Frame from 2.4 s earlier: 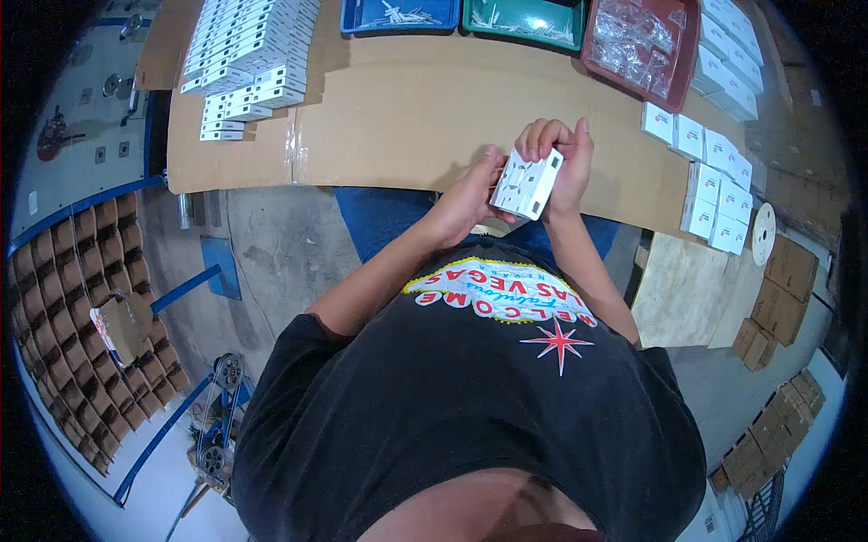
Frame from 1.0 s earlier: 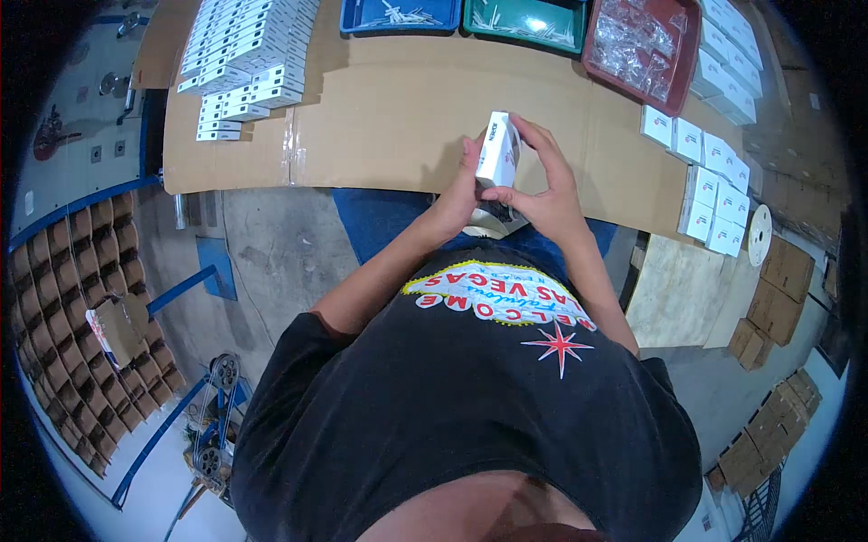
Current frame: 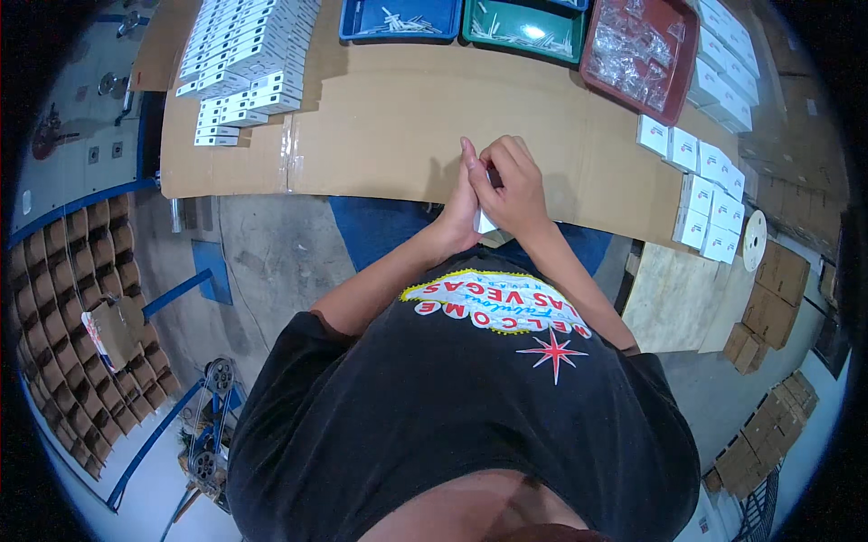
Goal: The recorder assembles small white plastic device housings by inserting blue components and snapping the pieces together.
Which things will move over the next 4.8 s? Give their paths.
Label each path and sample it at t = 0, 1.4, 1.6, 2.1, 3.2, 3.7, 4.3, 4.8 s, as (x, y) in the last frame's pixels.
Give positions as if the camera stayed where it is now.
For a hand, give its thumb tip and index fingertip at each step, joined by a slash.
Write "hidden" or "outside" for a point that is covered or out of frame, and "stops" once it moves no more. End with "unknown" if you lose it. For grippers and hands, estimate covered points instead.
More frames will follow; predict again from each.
white plastic housing base: (486, 201) (458, 143) (467, 149) (468, 149) (473, 149) (470, 147) (470, 145) (465, 153)
white housing cover with logo: (487, 217) (523, 165) (532, 160) (522, 154) (516, 150) stops
small blue connector: hidden hidden hidden hidden outside outside (486, 71) (463, 134)
left hand: (459, 140)/(509, 162) (464, 152)/(434, 117) (473, 179)/(435, 117) (467, 178)/(447, 119) (479, 176)/(452, 123) stops
right hand: (473, 160)/(489, 167) (515, 187)/(530, 175) (527, 180)/(540, 151) (521, 165)/(525, 130) outside outside (493, 83)/(486, 63) (465, 144)/(465, 126)

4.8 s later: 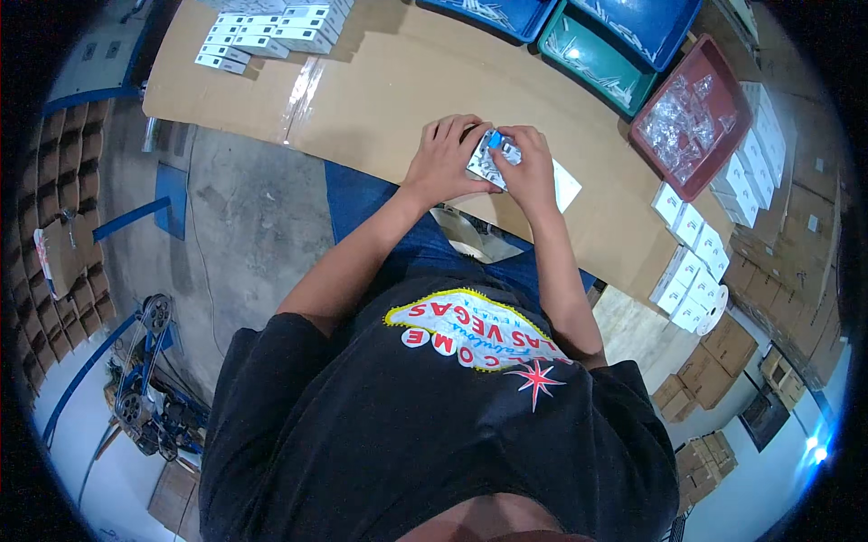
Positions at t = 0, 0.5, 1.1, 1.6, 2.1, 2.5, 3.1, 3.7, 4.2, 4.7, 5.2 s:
small blue connector: (495, 140) (491, 138) (489, 138) (508, 132) (526, 150) (520, 136) (493, 137) stops
right hand: (494, 151)/(500, 133) (491, 150)/(497, 132) (489, 149)/(497, 132) (501, 145)/(511, 123) (531, 137)/(523, 130) (514, 149)/(516, 126) (496, 150)/(500, 128) stops

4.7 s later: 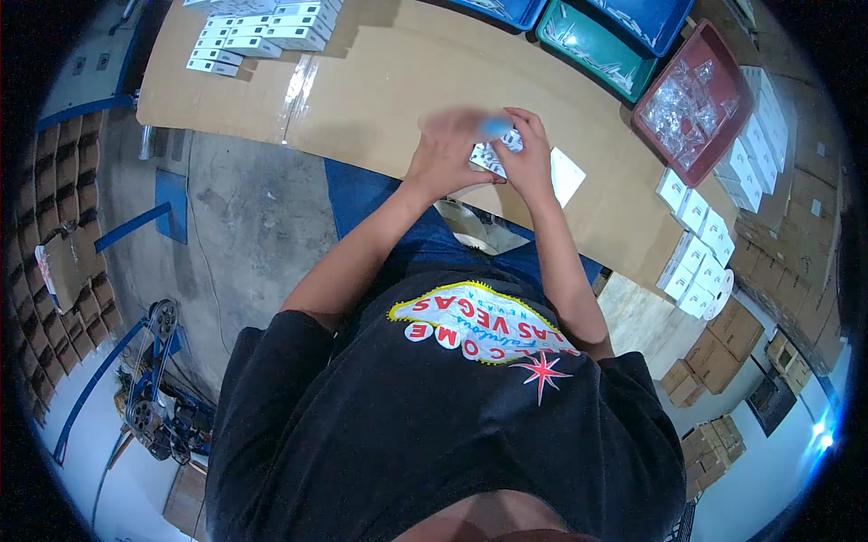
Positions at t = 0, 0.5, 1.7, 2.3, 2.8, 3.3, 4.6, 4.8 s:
white plastic housing base: (494, 152) (493, 150) (489, 148) (495, 144) (486, 131) (503, 134) (529, 144) (528, 144)
white housing cover with logo: (566, 176) (566, 176) (566, 176) (556, 176) (593, 179) (654, 201) (682, 232) (684, 244)
small blue connector: (495, 127) (493, 126) (491, 124) (488, 122) (467, 107) (491, 102) (507, 115) (510, 112)
left hand: (497, 178)/(489, 117) (498, 177)/(489, 117) (497, 178)/(486, 115) (492, 172)/(485, 113) (497, 171)/(461, 96) (473, 109)/(500, 85) (492, 109)/(536, 98) (492, 107)/(540, 102)
right hand: (492, 140)/(499, 120) (491, 139)/(499, 118) (496, 130)/(496, 115) (568, 181)/(573, 184) (600, 177)/(596, 175) (646, 184)/(637, 173) (676, 251)/(679, 165) (686, 255)/(670, 160)

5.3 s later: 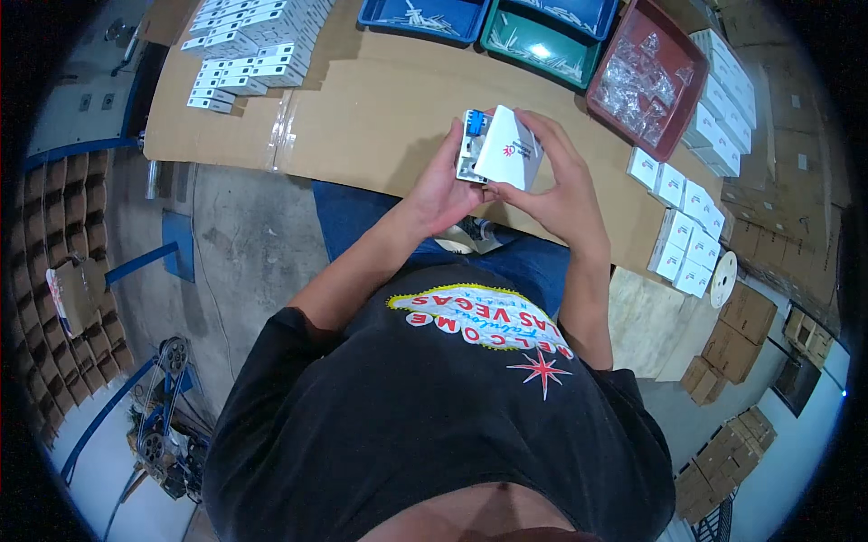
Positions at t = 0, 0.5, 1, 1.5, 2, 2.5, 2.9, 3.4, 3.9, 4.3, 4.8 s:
white plastic housing base: (473, 149) (471, 147) (470, 145) (471, 144) (471, 146) (475, 140) (493, 138) (490, 237) (484, 243) (488, 239) (503, 214)
white housing cover with logo: (509, 150) (501, 151) (493, 152) (492, 150) (493, 152) (498, 150) (496, 174) (490, 254) (485, 259) (487, 253) (501, 227)
left hand: (453, 120)/(501, 121) (457, 122)/(505, 129) (458, 122)/(504, 129) (459, 119)/(508, 129) (458, 122)/(505, 131) (497, 176)/(498, 150) (483, 199)/(486, 166) (464, 246)/(491, 215) (456, 251)/(488, 227) (461, 251)/(485, 222) (473, 230)/(485, 173)

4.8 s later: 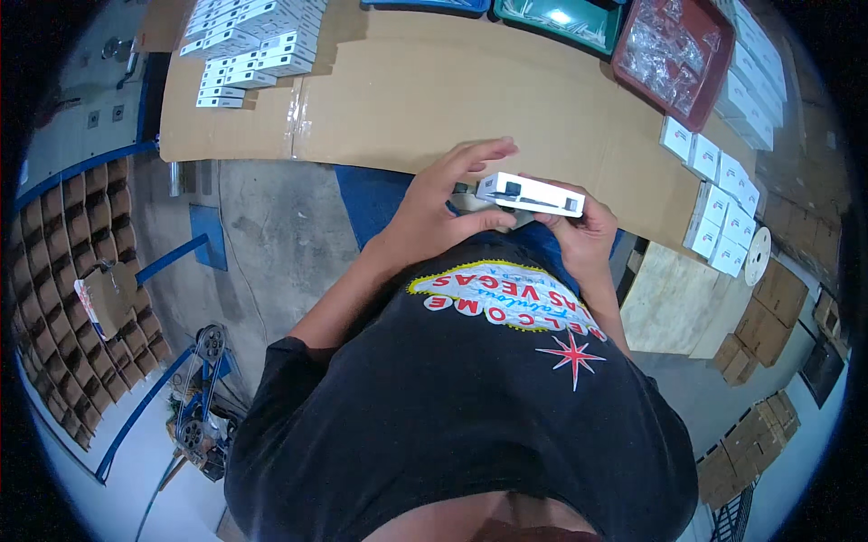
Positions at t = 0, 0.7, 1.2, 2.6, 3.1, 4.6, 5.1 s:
white plastic housing base: (530, 191) (535, 183) (525, 178) (495, 166) (501, 158) (500, 151) (464, 111)
white housing cover with logo: (529, 206) (531, 197) (520, 194) (492, 179) (498, 169) (498, 161) (471, 120)
left hand: (500, 210)/(508, 150) (500, 196)/(504, 170) (492, 188)/(497, 163) (481, 158)/(490, 157) (490, 149)/(495, 145) (484, 157)/(486, 137) (458, 125)/(449, 105)
right hand: (532, 213)/(537, 185) (530, 210)/(536, 183) (532, 212)/(543, 175) (508, 169)/(501, 167) (510, 161)/(506, 160) (513, 157)/(508, 143) (551, 128)/(545, 105)

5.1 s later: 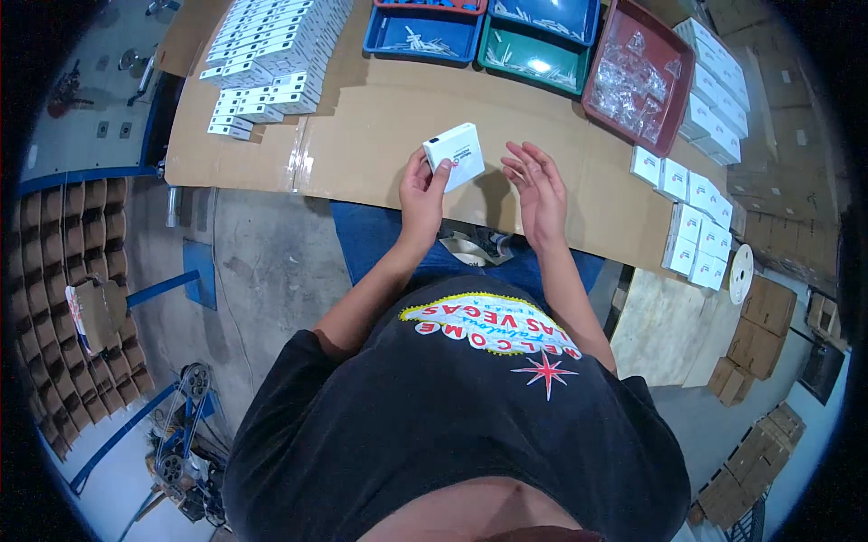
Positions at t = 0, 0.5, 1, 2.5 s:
white plastic housing base: (452, 150) (448, 165) (411, 178) (219, 70)
white housing cover with logo: (458, 159) (456, 171) (419, 179) hidden
left hand: (447, 162)/(439, 146) (450, 188)/(434, 164) (423, 208)/(400, 177) (382, 197)/(381, 196)
right hand: (529, 162)/(523, 142) (499, 167)/(485, 152) (457, 167)/(440, 156) (224, 72)/(221, 61)

